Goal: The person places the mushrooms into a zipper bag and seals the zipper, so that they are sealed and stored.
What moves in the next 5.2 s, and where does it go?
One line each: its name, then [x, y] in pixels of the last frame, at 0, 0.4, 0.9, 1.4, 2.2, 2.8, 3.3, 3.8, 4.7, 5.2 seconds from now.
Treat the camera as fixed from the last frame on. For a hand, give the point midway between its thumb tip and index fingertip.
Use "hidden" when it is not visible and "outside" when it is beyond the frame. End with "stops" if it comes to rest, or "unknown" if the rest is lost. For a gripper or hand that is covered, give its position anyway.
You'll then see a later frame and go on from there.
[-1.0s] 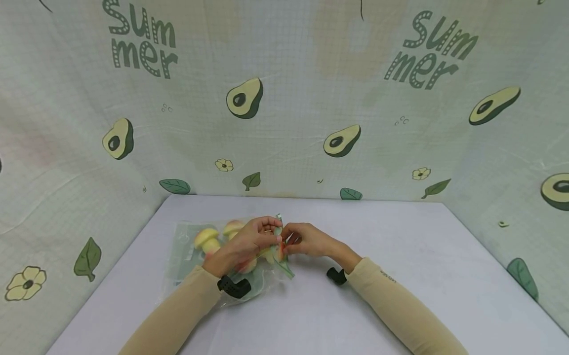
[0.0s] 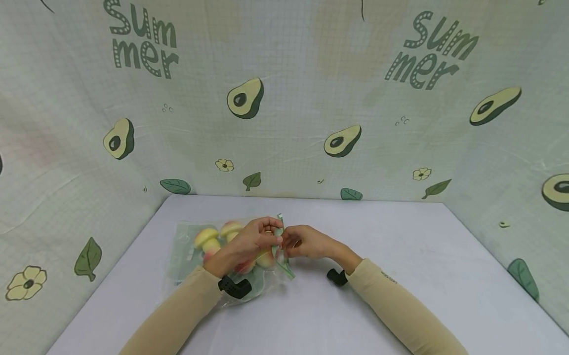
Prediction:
left hand: [283, 237] [283, 238] [283, 238] [285, 236] [275, 225] [274, 215] [276, 209] [277, 210] [278, 215] [277, 216]
right hand: [283, 253] [288, 250] [292, 239] [293, 233] [292, 227] [291, 224] [290, 220] [287, 218] stops

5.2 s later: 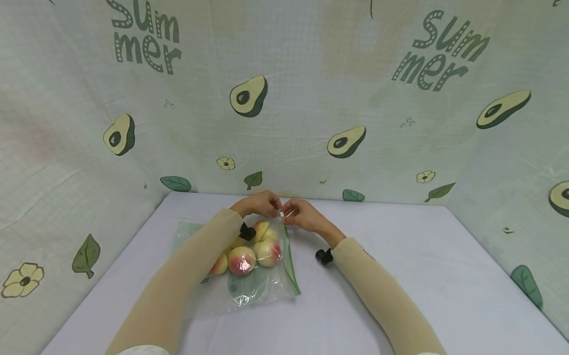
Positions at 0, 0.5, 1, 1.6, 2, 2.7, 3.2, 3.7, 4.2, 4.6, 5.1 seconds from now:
right hand: [283, 218] [284, 217] [285, 218] [287, 218] [288, 220] [286, 228] [285, 232] [286, 237] [286, 244] [287, 249] [288, 255]

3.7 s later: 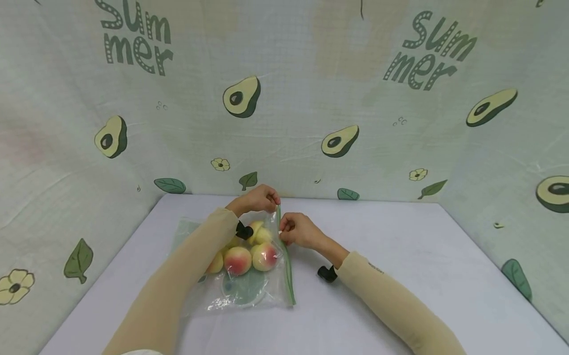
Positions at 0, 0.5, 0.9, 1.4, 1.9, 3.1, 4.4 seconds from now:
right hand: [281, 237] [281, 244] [282, 249] [284, 254] [284, 262] [283, 277] [282, 297]

